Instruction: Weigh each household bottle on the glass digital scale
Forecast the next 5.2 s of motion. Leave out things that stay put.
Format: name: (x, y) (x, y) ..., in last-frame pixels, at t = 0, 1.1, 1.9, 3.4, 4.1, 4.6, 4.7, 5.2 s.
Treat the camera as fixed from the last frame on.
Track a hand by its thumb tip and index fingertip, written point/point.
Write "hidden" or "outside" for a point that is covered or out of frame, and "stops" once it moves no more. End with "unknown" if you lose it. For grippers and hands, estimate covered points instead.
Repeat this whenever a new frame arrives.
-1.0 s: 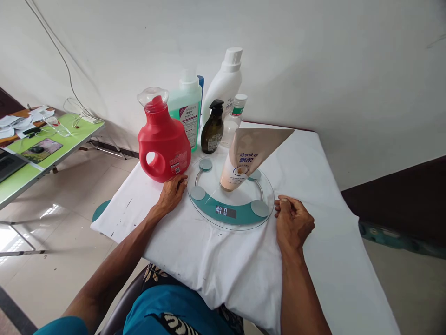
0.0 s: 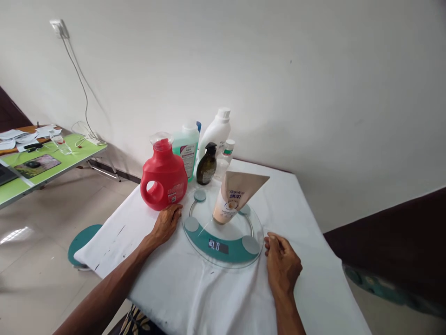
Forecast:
beige Rejoice conditioner tube: (235, 196) (240, 194) (234, 196) (242, 139) stops
red detergent bottle: (164, 178) (164, 178) (164, 178) (164, 178) (165, 176) (163, 175) (163, 174) (188, 162)
left hand: (178, 212)/(183, 210) (246, 222)/(234, 204) (236, 210)/(230, 196) (199, 207)/(203, 202) (150, 168)/(147, 176) (158, 174)/(143, 187) (157, 175)/(141, 188) (178, 170)/(156, 185)
right hand: (271, 237)/(266, 236) (254, 233)/(257, 223) (220, 214)/(225, 212) (227, 156)/(235, 156) (167, 266)/(168, 266) (172, 312)/(170, 290) outside/(163, 281) outside/(161, 281)

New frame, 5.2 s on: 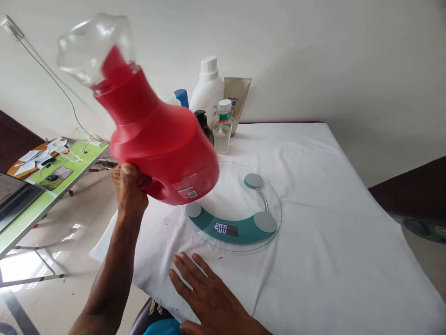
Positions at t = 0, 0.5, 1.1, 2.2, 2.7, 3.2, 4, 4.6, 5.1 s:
red detergent bottle: (159, 144) (240, 154) (242, 155) (220, 171) stops
left hand: (125, 161)/(127, 181) (214, 166)/(198, 178) (221, 162)/(202, 178) (143, 182)/(139, 182) (136, 188)/(136, 189) (148, 182)/(148, 181) (183, 186)/(194, 183) (181, 184)/(191, 184) (177, 188)/(188, 188)
right hand: (177, 334)/(166, 273) outside/(167, 273) (176, 332)/(168, 274) (380, 246)/(413, 246) (403, 268)/(388, 260) unknown

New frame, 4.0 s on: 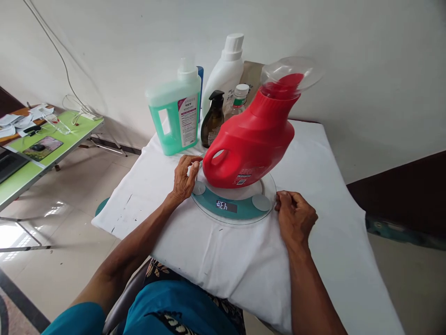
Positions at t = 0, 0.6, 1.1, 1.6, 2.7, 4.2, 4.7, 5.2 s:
red detergent bottle: (252, 139) (252, 139) (252, 139) (252, 139) (260, 136) (353, 81) (337, 89) (321, 97)
left hand: (197, 162)/(204, 162) (193, 161)/(200, 163) (189, 165)/(197, 167) (189, 164)/(196, 167) (226, 143)/(219, 154) (343, 60)/(307, 91) unknown
right hand: (281, 193)/(275, 198) (280, 191)/(275, 198) (281, 192)/(275, 199) (280, 193)/(274, 198) (281, 191)/(275, 197) (293, 187)/(278, 199) (290, 189)/(278, 199) (286, 190)/(279, 199)

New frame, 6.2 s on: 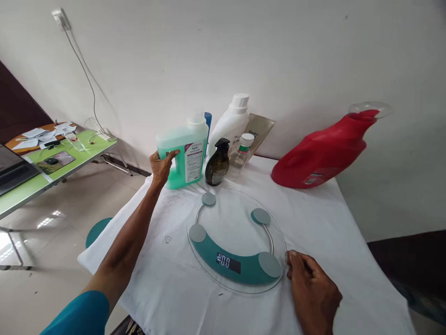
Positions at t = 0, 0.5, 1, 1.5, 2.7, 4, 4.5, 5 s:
translucent jug of green liquid: (184, 156) (166, 152) (207, 164) (254, 193) (252, 197) stops
left hand: (177, 150)/(167, 160) (158, 151)/(144, 165) (190, 162)/(163, 178) (241, 185)/(214, 192) (242, 195)/(224, 193) (182, 188)/(185, 198) stops

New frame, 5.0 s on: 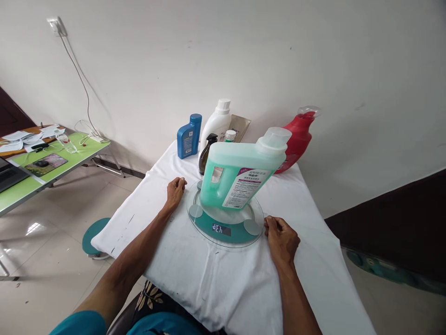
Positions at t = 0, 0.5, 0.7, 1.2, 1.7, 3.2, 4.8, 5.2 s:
translucent jug of green liquid: (237, 174) (237, 174) (237, 174) (237, 174) (237, 174) hidden (298, 155) (292, 156)
left hand: (184, 177)/(186, 186) (184, 177)/(186, 186) (184, 177)/(186, 186) (185, 176)/(187, 186) (197, 161)/(202, 164) unknown
right hand: (268, 216)/(264, 222) (268, 217)/(265, 222) (268, 216)/(264, 221) (268, 217)/(265, 221) (268, 217)/(265, 223) (280, 213)/(272, 224) (274, 215)/(268, 223) (273, 215)/(269, 222)

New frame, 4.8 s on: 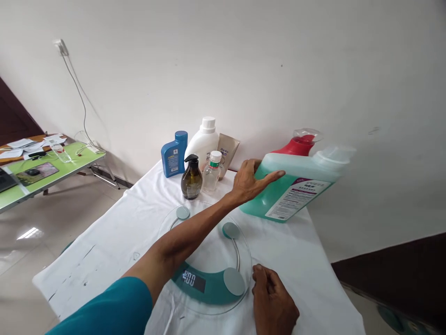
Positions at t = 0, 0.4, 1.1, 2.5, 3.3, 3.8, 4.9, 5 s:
dark pump bottle: (192, 181) (192, 181) (190, 176) (211, 214) stops
left hand: (287, 174)/(265, 170) (195, 177)/(181, 163) (198, 183)/(187, 176) (216, 238)/(204, 215) (161, 202)/(171, 201) (161, 203)/(171, 204) stops
right hand: (258, 265)/(252, 272) (255, 266)/(252, 272) (253, 265)/(250, 272) (252, 267)/(248, 272) (249, 268)/(246, 272) stops

